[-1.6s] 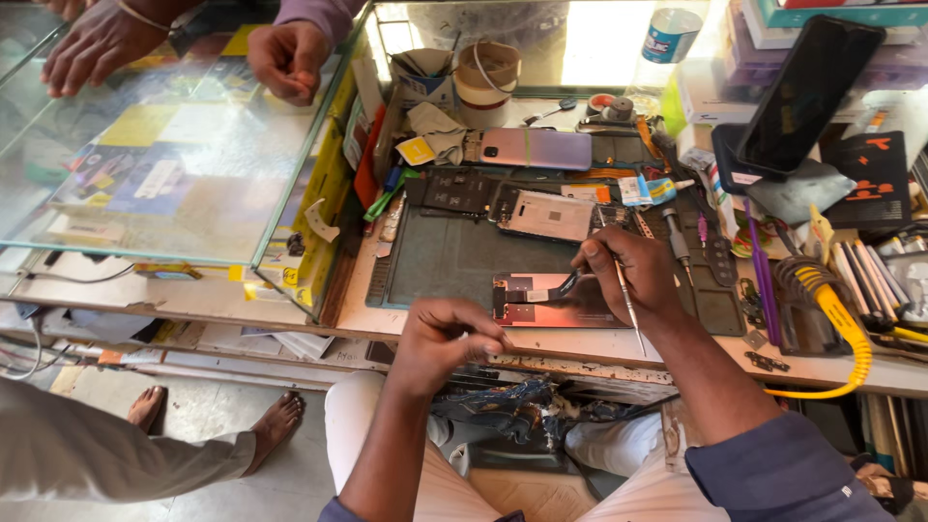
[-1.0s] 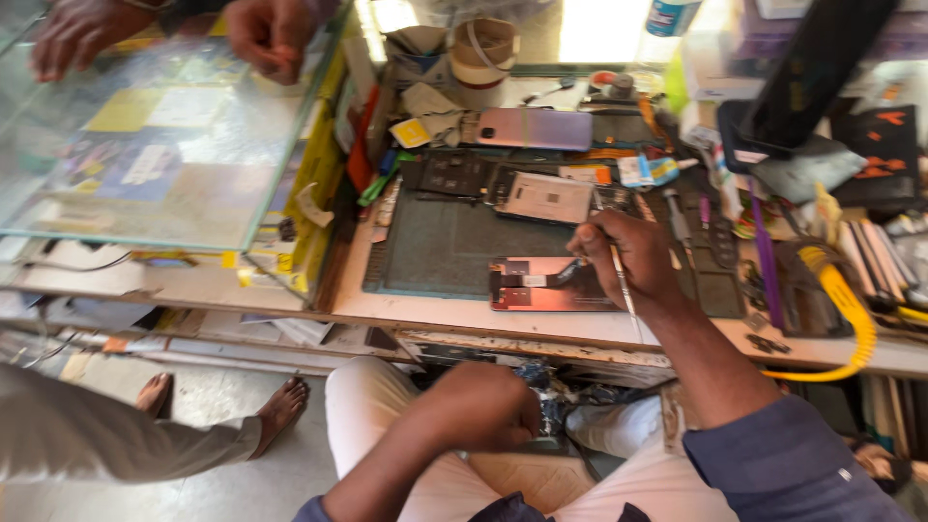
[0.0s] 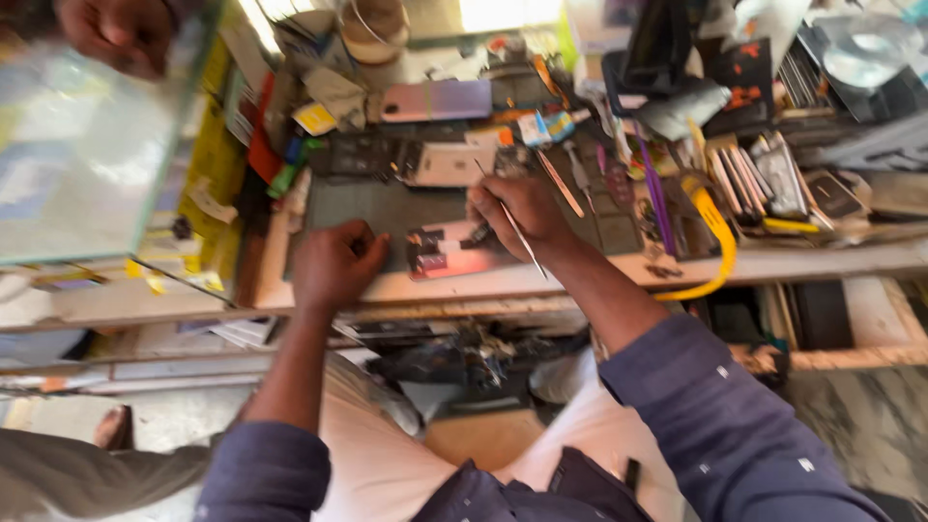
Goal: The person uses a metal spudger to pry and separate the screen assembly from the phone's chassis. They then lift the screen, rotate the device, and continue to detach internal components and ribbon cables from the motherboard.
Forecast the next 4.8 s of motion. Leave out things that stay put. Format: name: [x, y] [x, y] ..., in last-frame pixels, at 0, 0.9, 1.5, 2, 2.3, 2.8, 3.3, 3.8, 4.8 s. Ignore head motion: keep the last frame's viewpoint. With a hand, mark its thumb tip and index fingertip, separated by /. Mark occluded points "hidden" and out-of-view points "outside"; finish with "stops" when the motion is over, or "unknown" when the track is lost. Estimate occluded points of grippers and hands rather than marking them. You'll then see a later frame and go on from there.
metal spudger: [515, 228] [511, 232] [519, 235] [512, 215] [492, 230] [491, 236] [495, 218] [489, 248] [476, 259]
left hand: [386, 238]/[367, 251] [398, 276]/[392, 258] [404, 300]/[393, 251] [404, 271]/[400, 258] [396, 261]/[389, 242] [386, 251]/[395, 235] [420, 261]/[418, 231] [391, 230]/[386, 228] [385, 232]/[367, 244]
right hand: [470, 193]/[477, 213] [467, 200]/[476, 220] [469, 198]/[475, 215] [464, 189]/[447, 183] [448, 217]/[444, 220] [447, 247]/[451, 225] [452, 222]/[454, 207] [450, 247]/[439, 234] [442, 259]/[446, 252]

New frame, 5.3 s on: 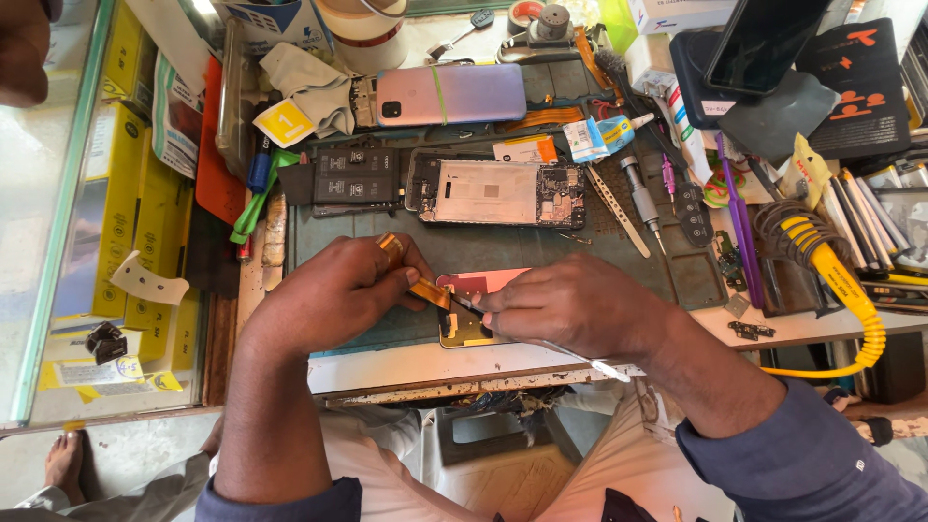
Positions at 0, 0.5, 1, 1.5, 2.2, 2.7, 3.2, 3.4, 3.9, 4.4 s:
metal spudger: [542, 341] [540, 333] [521, 324] [515, 336] [505, 351] [530, 299] [550, 275] [536, 287] stops
left hand: [409, 277]/[416, 277] [415, 280]/[414, 282] [400, 284]/[397, 285] [362, 326]/[354, 308] [410, 303]/[393, 293] [405, 305]/[392, 296] [403, 311]/[396, 302] [400, 312]/[394, 306] [409, 317]/[390, 312] [419, 323]/[388, 316]
right hand: [512, 333]/[504, 326] [491, 325]/[499, 318] [511, 303]/[491, 310] [479, 341]/[446, 326] [462, 363]/[433, 327] [493, 282]/[455, 258] [494, 281]/[476, 279] [478, 298]/[474, 286] stops

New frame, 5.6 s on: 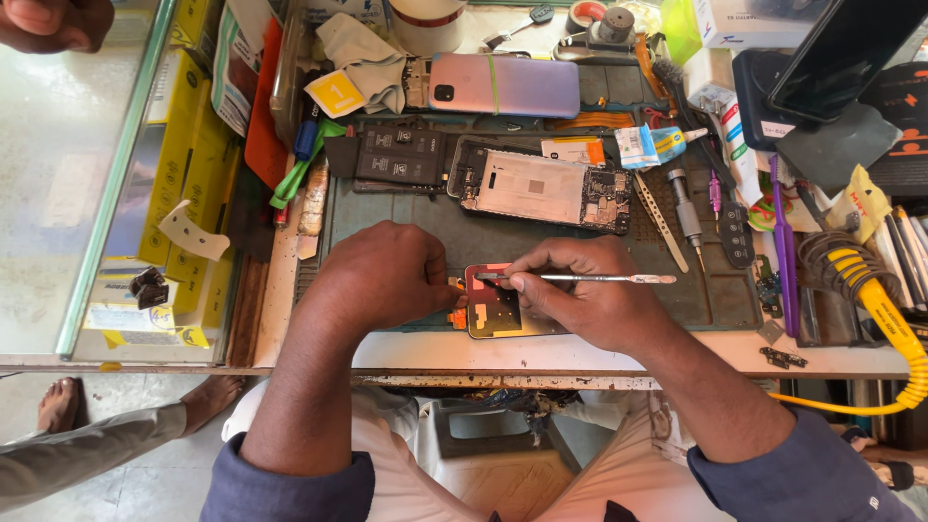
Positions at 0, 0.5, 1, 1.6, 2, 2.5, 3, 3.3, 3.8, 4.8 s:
left hand: [451, 302]/[428, 293] [446, 303]/[428, 294] [452, 304]/[427, 295] [453, 305]/[426, 295] [452, 306]/[427, 296] [452, 307]/[427, 297] [448, 287]/[428, 285] [437, 285]/[422, 285] [457, 280]/[444, 282] [491, 268]/[489, 290]
right hand: [520, 280]/[513, 279] [520, 282]/[513, 280] [521, 285]/[516, 281] [523, 290]/[515, 285] [521, 288]/[516, 284] [522, 291]/[514, 286] [527, 276]/[524, 276] [525, 276]/[518, 274] [520, 281]/[517, 282] [542, 254]/[517, 247]

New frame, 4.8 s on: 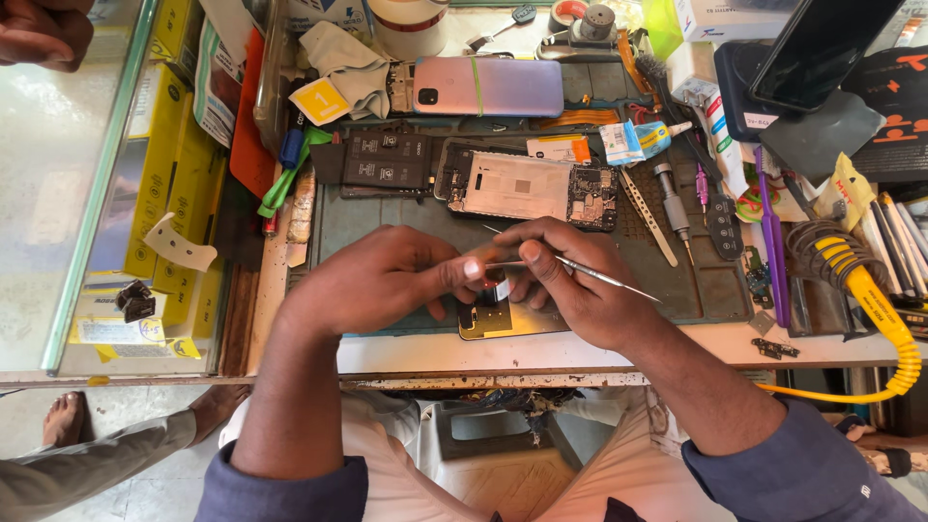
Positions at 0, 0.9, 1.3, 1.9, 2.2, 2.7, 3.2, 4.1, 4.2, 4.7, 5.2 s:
phone screen assembly with ribbon cable: [538, 300] [537, 299] [537, 300] [537, 299] [536, 295] [538, 294] [541, 297] [544, 299] [542, 297] [549, 292] [554, 287]
metal spudger: [573, 265] [575, 284] [573, 281] [575, 282] [569, 272] [524, 309] [517, 318] [545, 301] [616, 291] [669, 261] [751, 239]
left hand: [477, 268]/[477, 290] [446, 282]/[443, 275] [459, 287]/[443, 274] [461, 306]/[444, 269] [462, 302]/[447, 264] [460, 310]/[447, 266] [457, 304]/[445, 256] [464, 282]/[450, 253] [464, 299]/[451, 259] [468, 341]/[465, 261] [486, 332]/[473, 244]
right hand: [528, 251]/[505, 245] [517, 269]/[520, 262] [519, 263]/[519, 257] [521, 264]/[522, 257] [542, 279]/[541, 253] [495, 326]/[494, 301] [512, 329]/[488, 302] [527, 310]/[509, 297] [572, 261]/[574, 249] [628, 194]/[613, 198] [722, 162]/[664, 171]

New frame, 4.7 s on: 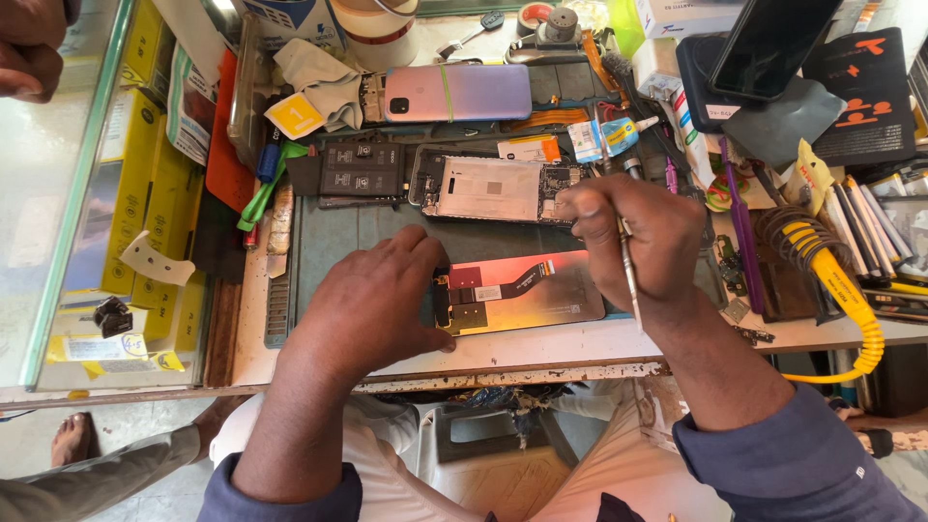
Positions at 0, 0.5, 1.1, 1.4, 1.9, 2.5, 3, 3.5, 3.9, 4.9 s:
phone screen assembly with ribbon cable: [519, 293] [519, 287] [472, 251] [483, 225] [491, 213] [491, 215] [517, 223] [560, 191] [600, 211] [588, 212]
metal spudger: [625, 255] [701, 228] [611, 227] [588, 213] [579, 211] [581, 221] [631, 216] [688, 283] [662, 247] [666, 274]
left hand: [441, 345]/[435, 266] [454, 335]/[439, 248] [402, 312]/[389, 193] [404, 284]/[394, 166] [412, 228]/[404, 143] [423, 233]/[405, 139] [404, 189]/[422, 146] [439, 199]/[458, 161] [438, 224]/[408, 145] unknown
right hand: [578, 191]/[569, 196] [664, 154]/[616, 167] [547, 282]/[533, 166] [524, 285]/[522, 172] [522, 281]/[521, 181] [521, 280]/[522, 188] [533, 285]/[572, 178] [595, 308]/[632, 97] [578, 263]/[606, 133] [582, 268]/[613, 140]

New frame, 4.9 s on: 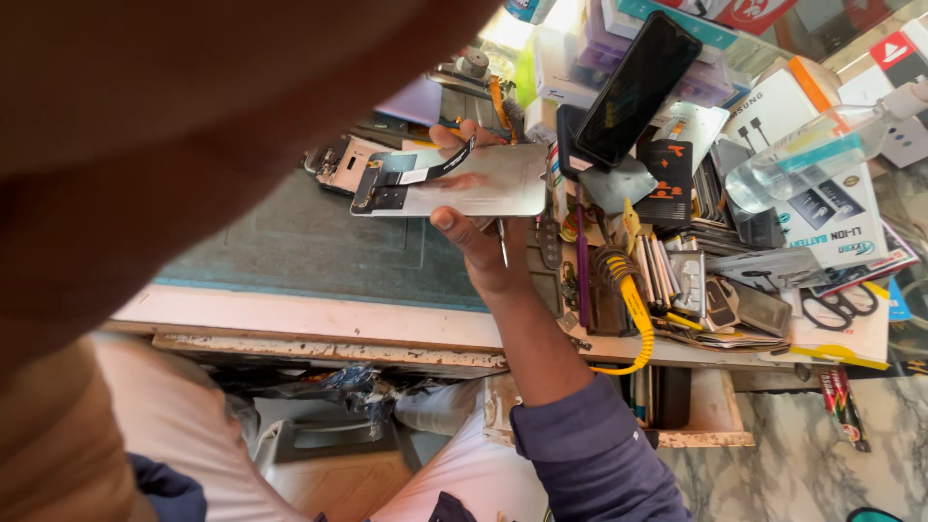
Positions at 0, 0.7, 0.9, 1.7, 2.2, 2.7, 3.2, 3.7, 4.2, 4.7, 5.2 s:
phone screen assembly with ribbon cable: [452, 181] [443, 184] [443, 187] [434, 204] [434, 193] [465, 188] [477, 188] [505, 163] [554, 148] [583, 146] [582, 145]
metal spudger: [502, 236] [489, 236] [485, 239] [481, 255] [477, 247] [499, 226] [505, 233] [529, 223] [556, 213] [578, 225] [579, 227]
right hand: [443, 218]/[477, 136] [427, 224]/[436, 195] [412, 225]/[425, 190] [420, 244]/[452, 160] [414, 229]/[442, 148] [452, 223]/[477, 126] [468, 214]/[477, 118] [491, 201]/[526, 100] [558, 169]/[566, 97] [600, 166]/[598, 103] [597, 162]/[595, 104]

